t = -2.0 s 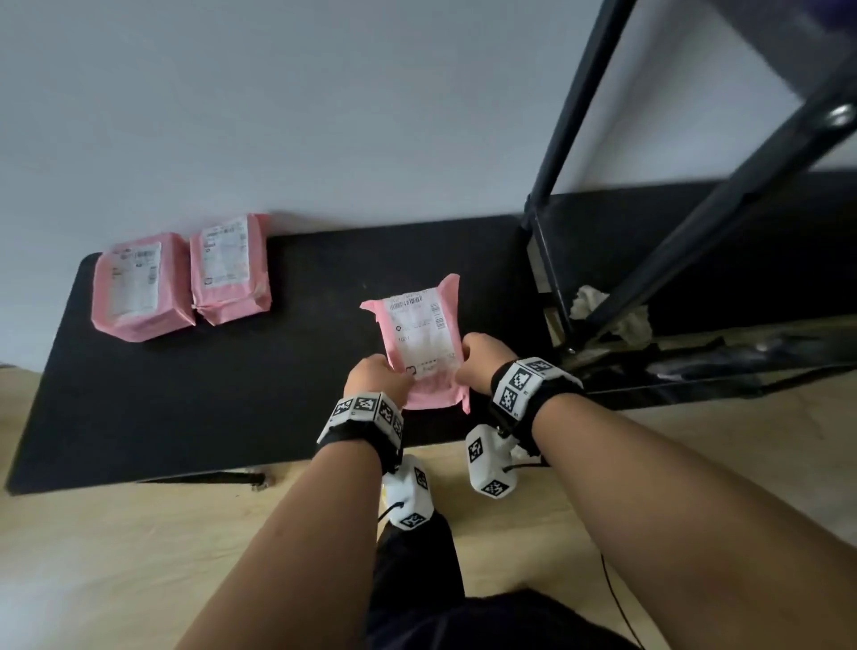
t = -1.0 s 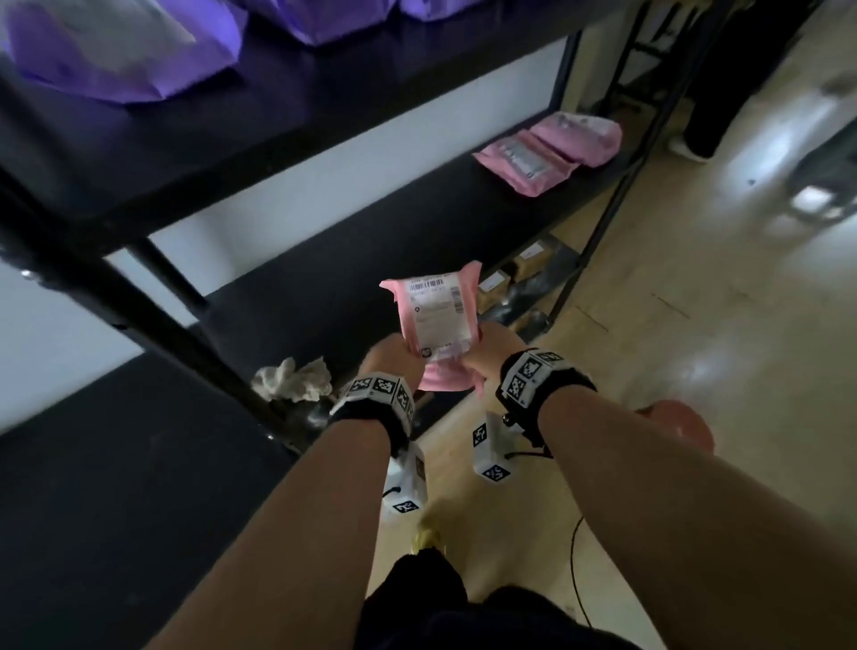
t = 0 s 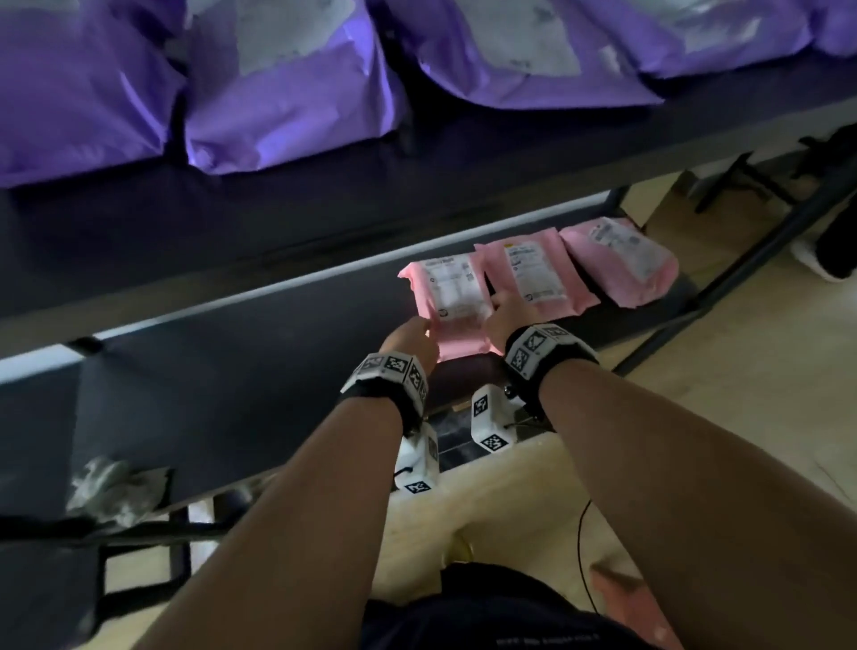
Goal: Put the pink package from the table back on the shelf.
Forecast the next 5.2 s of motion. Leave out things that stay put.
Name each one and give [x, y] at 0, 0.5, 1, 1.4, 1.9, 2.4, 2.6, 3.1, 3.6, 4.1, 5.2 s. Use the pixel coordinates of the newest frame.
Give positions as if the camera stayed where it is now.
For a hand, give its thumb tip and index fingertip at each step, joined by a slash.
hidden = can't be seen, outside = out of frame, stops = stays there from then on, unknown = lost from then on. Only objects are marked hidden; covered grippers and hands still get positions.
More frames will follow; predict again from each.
pink package with white label: outside outside outside outside outside outside outside outside outside [37, 623] [341, 375]
left hand: [435, 346]/[434, 337] [351, 374]/[344, 345] outside outside outside outside outside outside outside outside [283, 407]/[296, 410]
right hand: [489, 313]/[490, 311] [429, 320]/[413, 281] [140, 547]/[136, 504] outside outside outside outside outside outside outside [341, 415]/[352, 407]

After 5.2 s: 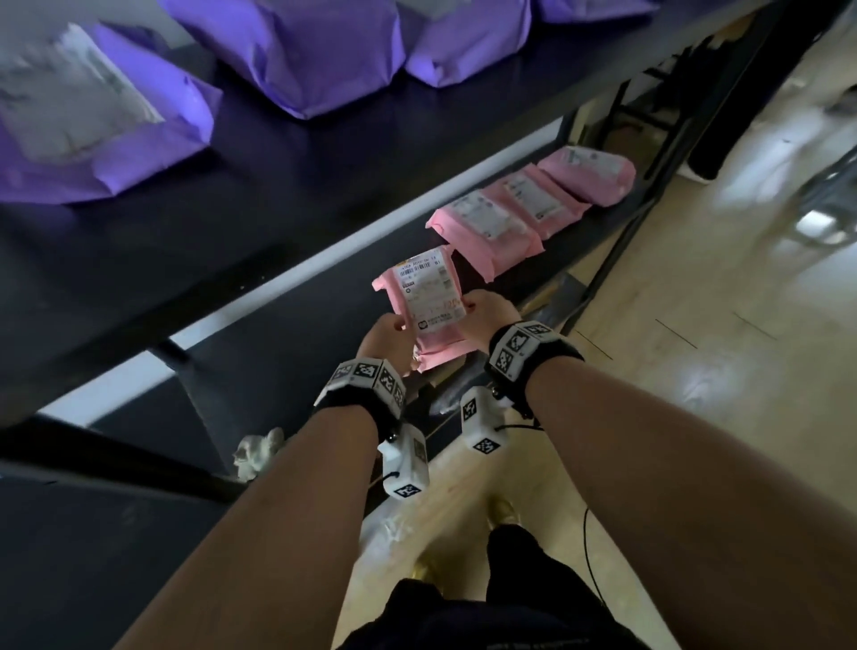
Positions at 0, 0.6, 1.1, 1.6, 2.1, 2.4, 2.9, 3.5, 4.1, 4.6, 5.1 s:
pink package with white label: [428, 303] [417, 261] stops
pink package with white label: outside outside outside outside outside outside outside outside outside [263, 604] [373, 422]
left hand: [412, 324]/[417, 329] [429, 296]/[433, 288] [370, 374]/[341, 364] outside outside outside outside outside outside outside [348, 502]/[333, 509]
right hand: [457, 319]/[459, 315] [447, 269]/[450, 270] [408, 316]/[390, 303] [256, 605]/[230, 581] outside outside outside outside outside outside/[316, 637] [409, 470]/[407, 462]

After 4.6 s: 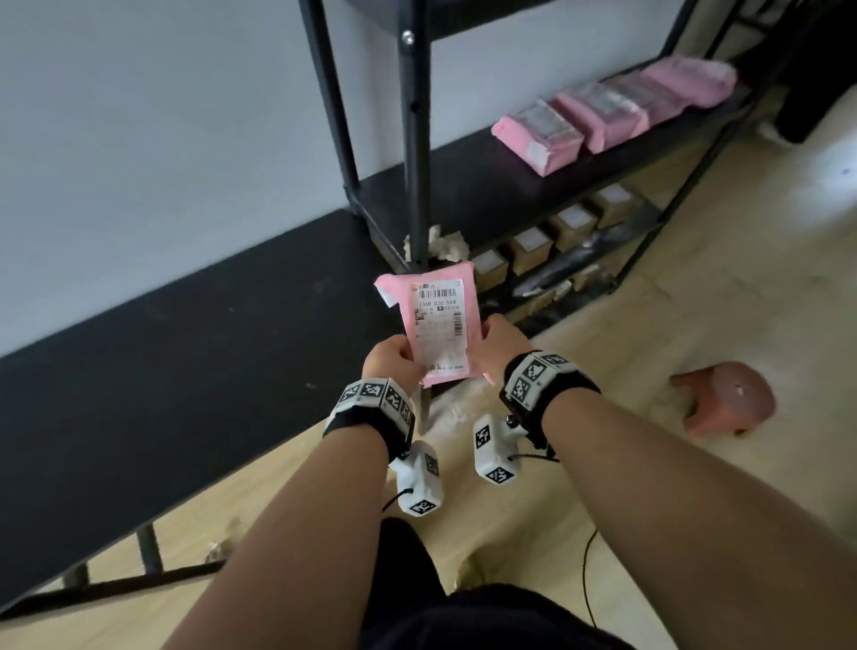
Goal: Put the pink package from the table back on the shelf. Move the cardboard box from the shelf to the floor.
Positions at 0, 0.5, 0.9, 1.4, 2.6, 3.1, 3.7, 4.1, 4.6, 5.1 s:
pink package with white label: [438, 323] [519, 219] [509, 186] [470, 166] stops
left hand: [423, 366]/[422, 362] [512, 248]/[507, 242] [509, 207]/[504, 200] [488, 173]/[489, 174] [702, 210]/[674, 195] [717, 193]/[689, 187] [712, 155]/[692, 159] [747, 163]/[719, 164] [769, 194]/[735, 188] [744, 224]/[715, 213]
right hand: [474, 348]/[482, 335] [557, 234]/[550, 238] [546, 194]/[549, 189] [518, 159]/[506, 164] [756, 202]/[746, 206] [752, 184]/[740, 183] [745, 135]/[730, 138] [754, 139]/[739, 142] [773, 169]/[755, 173] [770, 206]/[747, 206]

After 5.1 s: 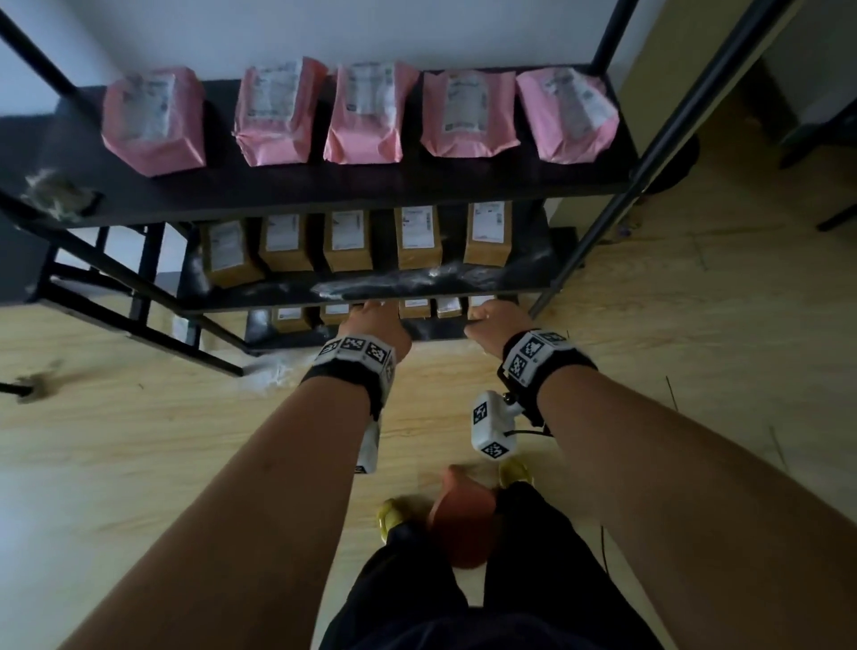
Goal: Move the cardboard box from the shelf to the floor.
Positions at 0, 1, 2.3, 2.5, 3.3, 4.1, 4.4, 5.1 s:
cardboard box with white label: [489, 232] [489, 232] [463, 286] [453, 310] [429, 377] stops
left hand: [396, 331]/[394, 300] [468, 238]/[464, 222] [447, 285]/[444, 289] [436, 315]/[436, 311] [416, 389]/[416, 379] [406, 380]/[400, 361] [404, 346]/[398, 328] [398, 259]/[396, 250]
right hand: [474, 327]/[474, 312] [504, 244]/[505, 235] [482, 273]/[486, 276] [472, 296]/[479, 294] [438, 372]/[444, 370] [440, 368]/[443, 357] [439, 333]/[441, 320] [429, 247]/[432, 244]

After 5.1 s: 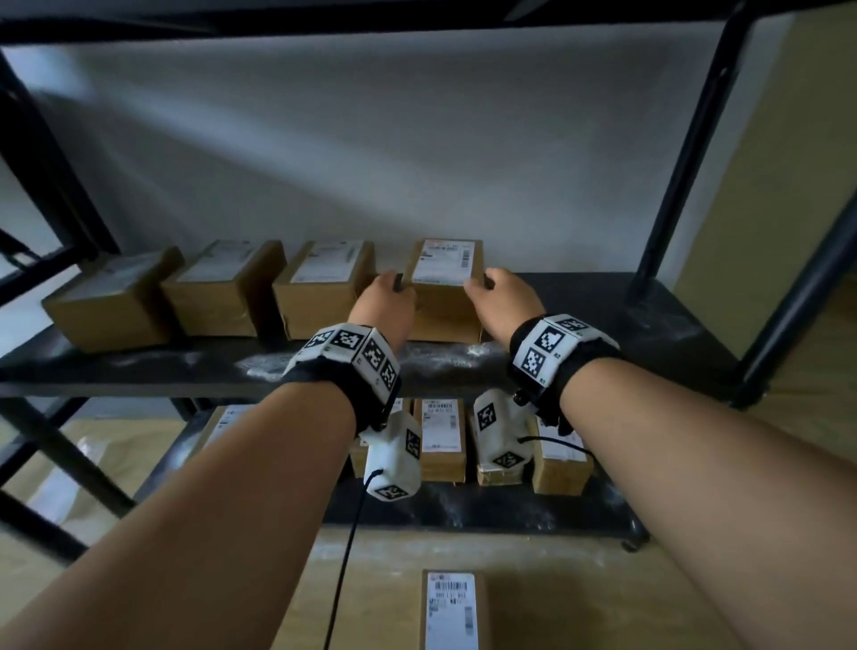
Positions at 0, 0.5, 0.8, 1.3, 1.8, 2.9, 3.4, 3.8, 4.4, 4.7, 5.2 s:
cardboard box with white label: [445, 285] [428, 278] [375, 312] [298, 490] [347, 585] [365, 611] stops
cardboard box with white label: [325, 285] [325, 285] [325, 285] [325, 285] [325, 285] [325, 285] [325, 285] [335, 282] [312, 273] [246, 303] [167, 473]
left hand: [406, 288]/[405, 282] [383, 274]/[382, 291] [324, 340]/[323, 359] [238, 560]/[235, 555] [307, 623]/[301, 623] [250, 501]/[252, 483] [247, 352]/[246, 331] [280, 293]/[267, 272] [267, 289]/[262, 307] [181, 339]/[182, 346] [85, 555]/[74, 556]
right hand: [469, 275]/[474, 284] [460, 254]/[470, 289] [391, 286]/[414, 316] [301, 501]/[334, 507] [345, 585]/[365, 588] [330, 490]/[337, 495] [319, 329]/[328, 309] [356, 268]/[378, 265] [344, 249]/[361, 270] [261, 272]/[285, 312] [157, 477]/[196, 492]

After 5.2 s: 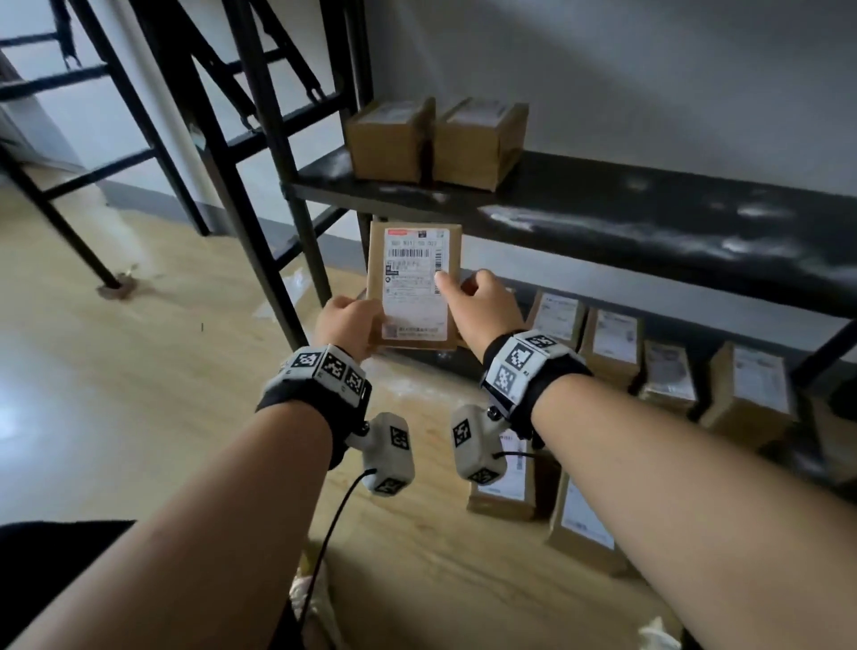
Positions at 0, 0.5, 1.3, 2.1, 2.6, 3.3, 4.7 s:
cardboard box with white label: [415, 284] [421, 411] [419, 456] stops
cardboard box with white label: [479, 142] [479, 142] [479, 142] [479, 142] [478, 144] [425, 106] [358, 424]
left hand: [380, 311]/[374, 309] [402, 418]/[391, 417] [398, 407]/[393, 385] [435, 147]/[429, 140] [444, 134]/[440, 141] [386, 97]/[388, 133] [339, 437]/[335, 438]
right hand: [441, 268]/[457, 294] [427, 401]/[434, 414] [449, 405]/[450, 405] [495, 143]/[501, 149] [497, 123]/[501, 153] [456, 60]/[470, 116] [374, 426]/[378, 430]

